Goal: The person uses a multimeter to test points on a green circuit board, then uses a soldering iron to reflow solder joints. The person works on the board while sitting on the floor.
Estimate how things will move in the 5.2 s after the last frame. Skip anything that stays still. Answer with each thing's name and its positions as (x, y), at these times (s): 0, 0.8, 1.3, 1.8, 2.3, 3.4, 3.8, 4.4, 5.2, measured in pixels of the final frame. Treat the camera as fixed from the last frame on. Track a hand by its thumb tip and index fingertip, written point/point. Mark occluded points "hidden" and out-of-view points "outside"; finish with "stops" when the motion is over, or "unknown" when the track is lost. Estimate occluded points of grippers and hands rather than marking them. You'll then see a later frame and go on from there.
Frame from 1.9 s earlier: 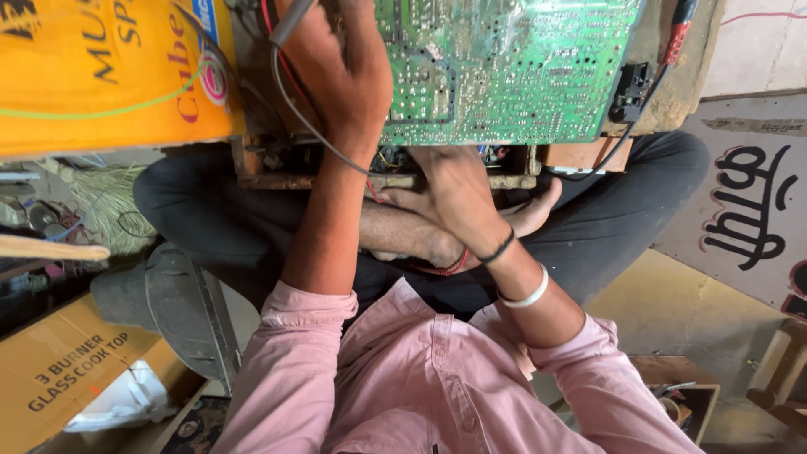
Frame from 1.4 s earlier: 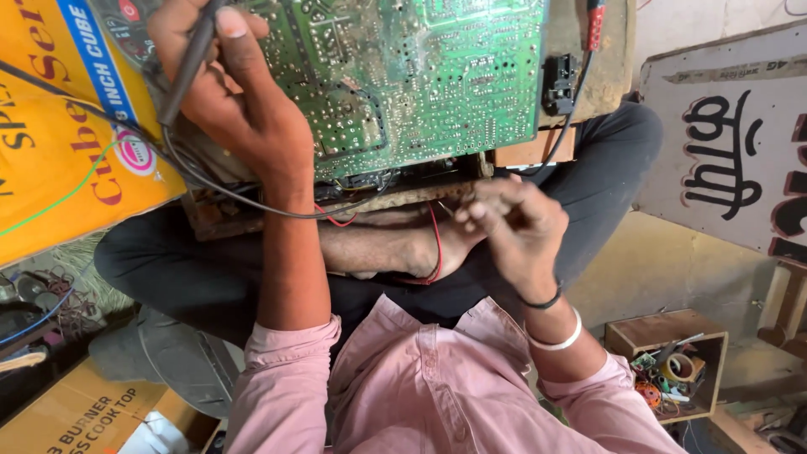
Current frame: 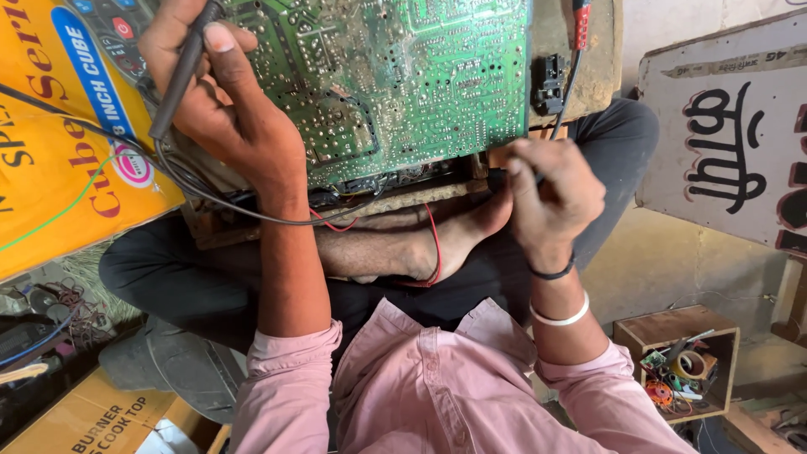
left hand: (216, 46)/(200, 5) (212, 42)/(207, 13) (214, 47)/(216, 26) (210, 46)/(212, 21) (215, 39)/(215, 18) (205, 50)/(204, 12) (198, 48)/(200, 14) (207, 42)/(194, 6) (219, 41)/(205, 7)
right hand: (513, 156)/(523, 145) (530, 138)/(540, 133) (517, 150)/(525, 139) (517, 144)/(533, 137) (514, 144)/(526, 127) (509, 150)/(522, 153) (506, 147)/(520, 144) (512, 150)/(516, 135) (506, 145)/(529, 137)

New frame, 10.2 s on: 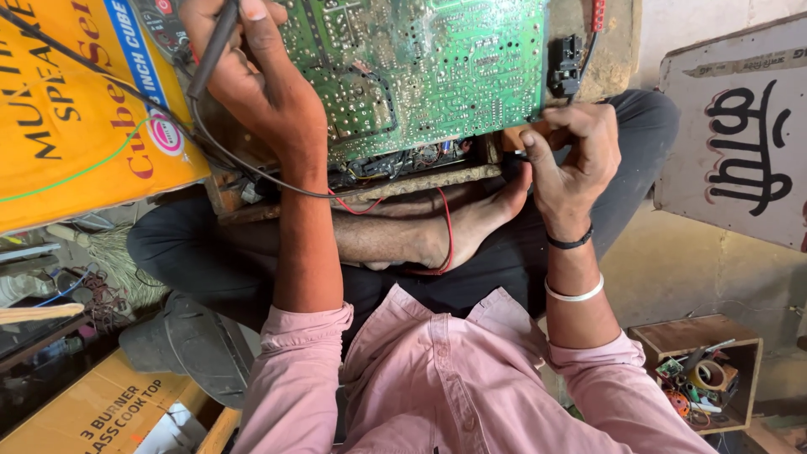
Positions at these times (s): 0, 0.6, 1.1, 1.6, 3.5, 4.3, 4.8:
black multimeter probe: (216, 43) (209, 11) (178, 12) (184, 40) hidden hidden hidden
red multimeter probe: hidden hidden hidden (423, 302) hidden hidden (616, 358)
left hand: (245, 13)/outside (218, 8)/outside (202, 61)/outside (161, 67)/outside unknown
right hand: (519, 126)/(552, 113) (536, 182)/(543, 179) (441, 299)/(418, 276) (441, 314)/(432, 297) (675, 373)/(627, 356) (675, 351)/(644, 336) (707, 396)/(675, 369)

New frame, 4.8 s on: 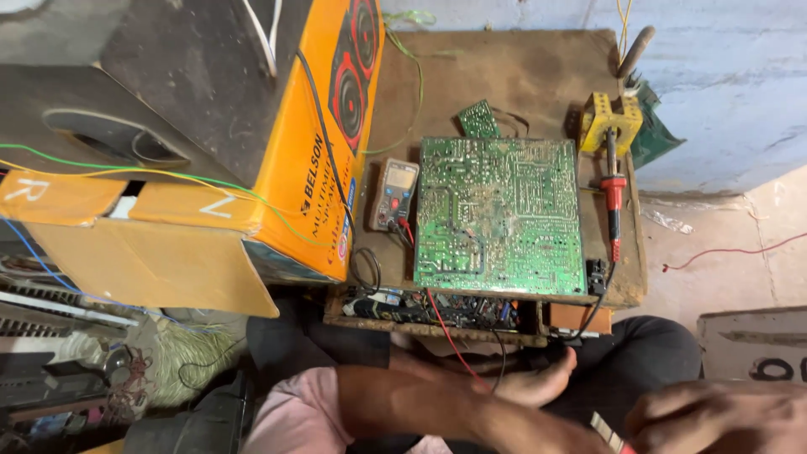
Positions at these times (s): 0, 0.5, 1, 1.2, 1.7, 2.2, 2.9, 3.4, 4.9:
black multimeter probe: hidden (407, 215) (385, 225) (383, 229) (406, 222) (425, 232) (441, 226) (447, 228) (438, 240)
red multimeter probe: (620, 444) (615, 187) (535, 214) (515, 225) (506, 228) (506, 226) (506, 226) (501, 220) (521, 249)
left hand: outside (428, 192)/(433, 170) (386, 199)/(393, 192) (383, 205)/(391, 197) (398, 248)/(404, 211) (433, 232)/(416, 211) (458, 227)/(446, 218) (462, 231)/(451, 223) (460, 227)/(445, 233)
right hand: outside (669, 233)/(632, 206) (556, 224)/(524, 195) (544, 232)/(513, 212) (515, 239)/(517, 231) (514, 238)/(514, 231) (511, 236)/(513, 228) (507, 235)/(507, 224) (508, 235)/(514, 243)

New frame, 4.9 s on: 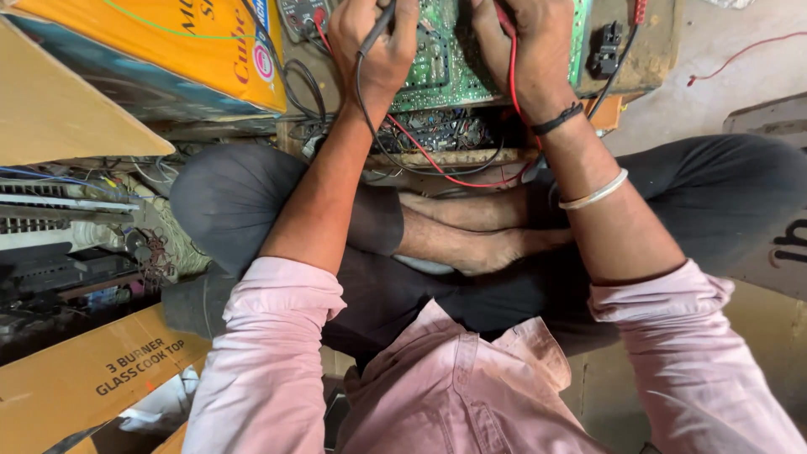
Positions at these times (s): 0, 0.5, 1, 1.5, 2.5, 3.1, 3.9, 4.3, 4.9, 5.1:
black multimeter probe: (381, 23) (385, 37) (386, 33) outside outside outside outside outside stops
red multimeter probe: (503, 16) (500, 21) (499, 6) outside outside outside outside outside outside outside
left hand: outside/(392, 11) outside/(396, 19) outside/(402, 4) outside outside outside outside outside outside outside
right hand: outside/(493, 9) (491, 7)/(493, 18) outside outside outside outside outside outside outside outside

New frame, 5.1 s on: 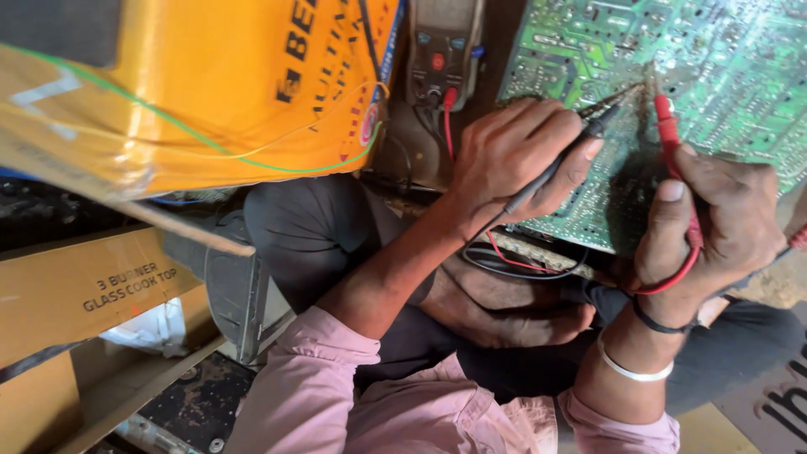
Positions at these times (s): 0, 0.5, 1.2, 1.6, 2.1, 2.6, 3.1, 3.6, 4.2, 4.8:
red multimeter probe: (671, 141) (671, 137) (671, 138) (670, 135) (708, 119) (701, 121) (699, 122) (698, 123) (704, 136) (657, 130)
right hand: (666, 177)/(672, 158) (666, 167)/(680, 153) (664, 162)/(677, 149) (659, 166)/(677, 149) (690, 154)/(712, 133) (686, 154)/(702, 136) (685, 155)/(702, 135) (686, 157)/(702, 138) (698, 168)/(727, 169) (682, 169)/(688, 146)

